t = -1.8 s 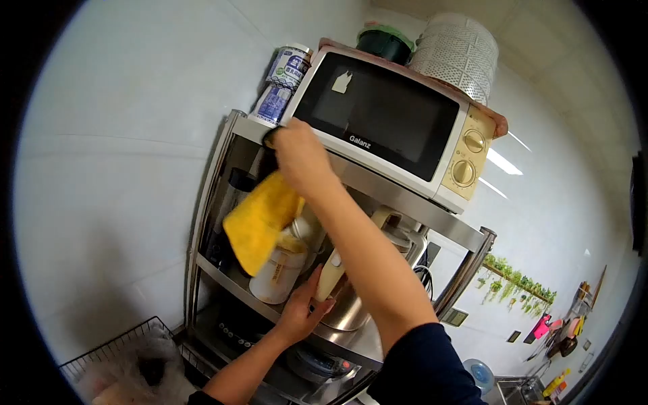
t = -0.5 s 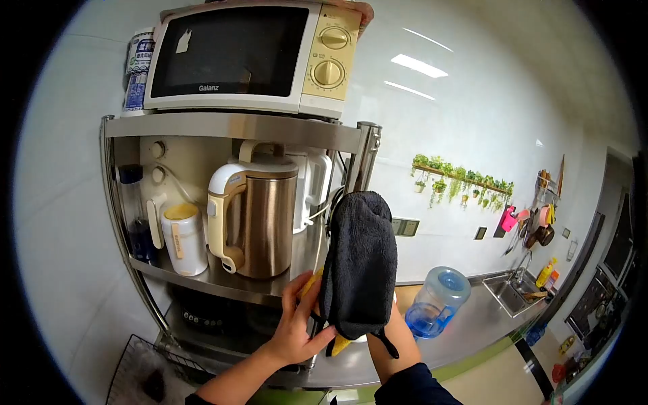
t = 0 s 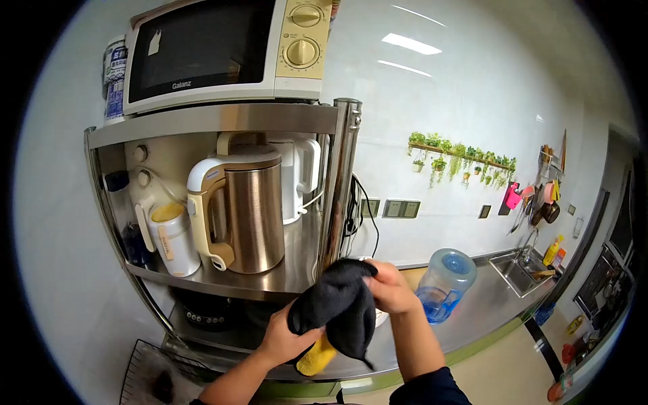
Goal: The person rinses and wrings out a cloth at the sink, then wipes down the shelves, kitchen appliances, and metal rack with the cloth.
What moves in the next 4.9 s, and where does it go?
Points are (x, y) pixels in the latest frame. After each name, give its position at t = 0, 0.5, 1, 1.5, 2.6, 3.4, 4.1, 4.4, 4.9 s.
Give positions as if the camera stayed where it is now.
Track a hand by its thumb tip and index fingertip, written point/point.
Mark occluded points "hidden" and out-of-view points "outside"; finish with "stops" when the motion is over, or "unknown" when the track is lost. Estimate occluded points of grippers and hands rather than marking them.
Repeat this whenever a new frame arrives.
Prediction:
yellow and black cloth: (334, 309) (328, 321) (356, 309) (337, 181) (342, 280) (327, 310) (332, 307) (349, 287) (330, 242)
left hand: (321, 331)/(308, 298) (322, 310)/(318, 284) (345, 351)/(353, 326) (286, 295)/(290, 278) (319, 277)/(312, 269) (315, 279)/(310, 276) (311, 281)/(310, 275) (312, 282)/(309, 277) (312, 288)/(310, 279)
right hand: (363, 280)/(348, 270) (372, 342)/(355, 306) (358, 335)/(367, 301) (320, 199)/(353, 153) (330, 282)/(338, 268) (316, 317)/(315, 305) (325, 314)/(329, 299) (343, 287)/(352, 277) (325, 243)/(328, 237)

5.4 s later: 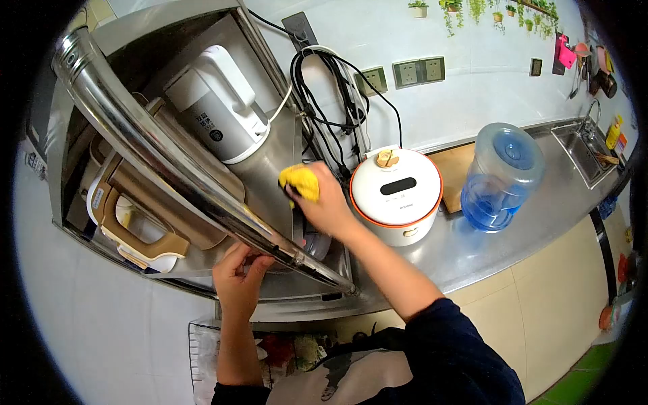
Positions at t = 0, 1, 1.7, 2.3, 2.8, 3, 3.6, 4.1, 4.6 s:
yellow and black cloth: (299, 183) (276, 180) (283, 131) (278, 177) (284, 184) (263, 217) (290, 205) (299, 189) (242, 190)
bronze steel soy milk maker: (162, 197) (162, 197) (162, 197) (162, 197) (162, 197) (170, 185) (176, 183) (163, 208) (135, 269)
left hand: (270, 256)/(263, 245) (273, 261)/(264, 248) (290, 245)/(269, 228) (295, 249)/(278, 243) (149, 267)/(119, 267) (135, 243)/(115, 238) (139, 225)/(134, 226) (133, 256)/(126, 255) (123, 331)/(117, 328)
right hand: (292, 192)/(295, 173) (267, 209)/(254, 188) (283, 138)/(283, 128) (287, 186)/(274, 175) (283, 197)/(266, 185) (280, 221)/(262, 211) (285, 209)/(275, 193) (267, 169)/(259, 145) (248, 197)/(241, 175)

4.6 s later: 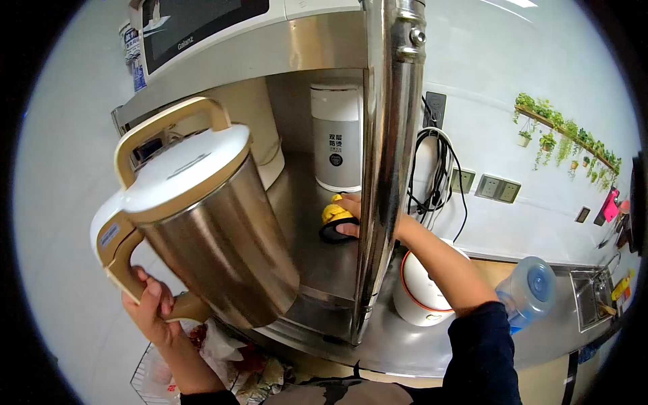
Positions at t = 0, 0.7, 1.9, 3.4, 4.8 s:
yellow and black cloth: (337, 220) (293, 265) (346, 241) (373, 196) (365, 201)
bronze steel soy milk maker: (208, 233) (162, 267) (260, 192) (270, 161) (270, 161)
left hand: (152, 283)/(141, 273) (118, 340)/(105, 325) (208, 224)/(196, 216) (310, 254)/(306, 230) (317, 251)/(320, 234)
right hand: (342, 230)/(340, 205) (306, 289)/(274, 274) (355, 267)/(343, 236) (377, 216)/(372, 185) (367, 205)/(366, 187)

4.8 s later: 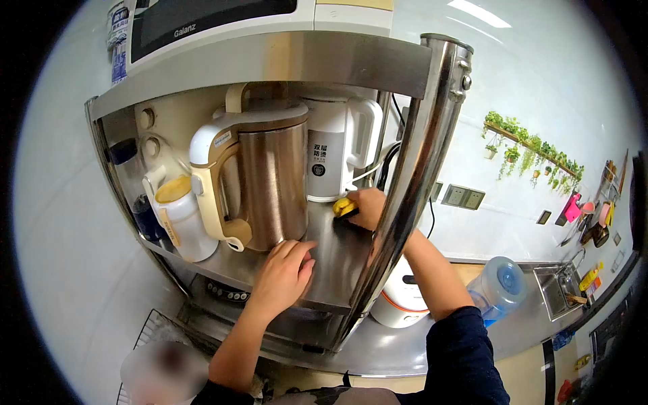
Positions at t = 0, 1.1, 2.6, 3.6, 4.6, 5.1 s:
yellow and black cloth: (346, 211) (385, 266) (412, 152) (378, 119) (381, 144) (384, 146)
white and grey electric kettle: (332, 149) (332, 149) (368, 149) (374, 163) (372, 152) (370, 151)
left hand: (310, 262)/(312, 245) (328, 250)/(333, 232) (318, 125)/(347, 154) (303, 129)/(338, 167) (316, 125)/(341, 160) (314, 126)/(342, 161)
right hand: (348, 215)/(346, 197) (392, 279)/(380, 251) (410, 153)/(420, 134) (356, 94)/(342, 87) (387, 126)/(377, 118) (385, 127)/(382, 115)

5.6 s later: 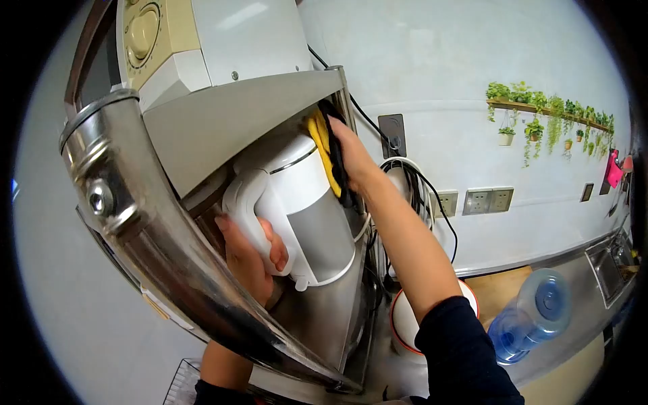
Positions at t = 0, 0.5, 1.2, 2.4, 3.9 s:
yellow and black cloth: (328, 152) (337, 194) (282, 210) (381, 280) (229, 238)
white and grey electric kettle: (304, 211) (305, 212) (303, 212) (308, 219) (285, 198)
left hand: (212, 215)/(264, 237) (220, 215)/(267, 227) (243, 218)/(263, 210) (280, 237)/(286, 204) (229, 237)/(204, 212)
right hand: (323, 118)/(307, 130) (330, 192)/(346, 166) (287, 210)/(291, 178) (390, 242)/(360, 244) (295, 241)/(324, 194)

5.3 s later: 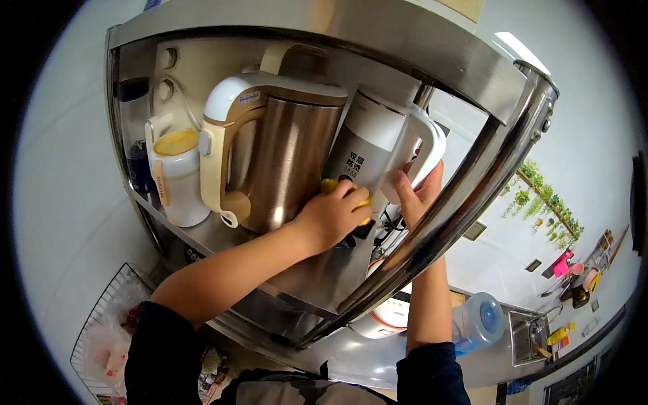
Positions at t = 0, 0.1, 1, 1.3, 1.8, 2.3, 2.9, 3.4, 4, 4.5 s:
yellow and black cloth: (349, 208) (346, 212) (362, 177) (389, 162) (333, 212) (341, 232) (234, 327) (247, 319) (303, 199) (291, 213)
white and grey electric kettle: (372, 152) (373, 153) (379, 146) (386, 150) (374, 156) (372, 158) (371, 157) (347, 147) stops
left hand: (357, 220)/(368, 210) (355, 226)/(366, 219) (382, 194)/(388, 185) (393, 139)/(401, 124) (345, 228)/(341, 225) (353, 260)/(353, 245) (223, 338)/(234, 322) (258, 351)/(261, 312) (226, 246)/(182, 194) (234, 200)/(213, 157)
right hand: (399, 175)/(420, 152) (400, 176)/(421, 151) (420, 168)/(427, 155) (417, 165)/(425, 157) (418, 169)/(425, 163) (418, 167)/(423, 164) (421, 171)/(426, 160) (287, 390)/(289, 375) (284, 201)/(330, 158) (274, 225)/(327, 202)

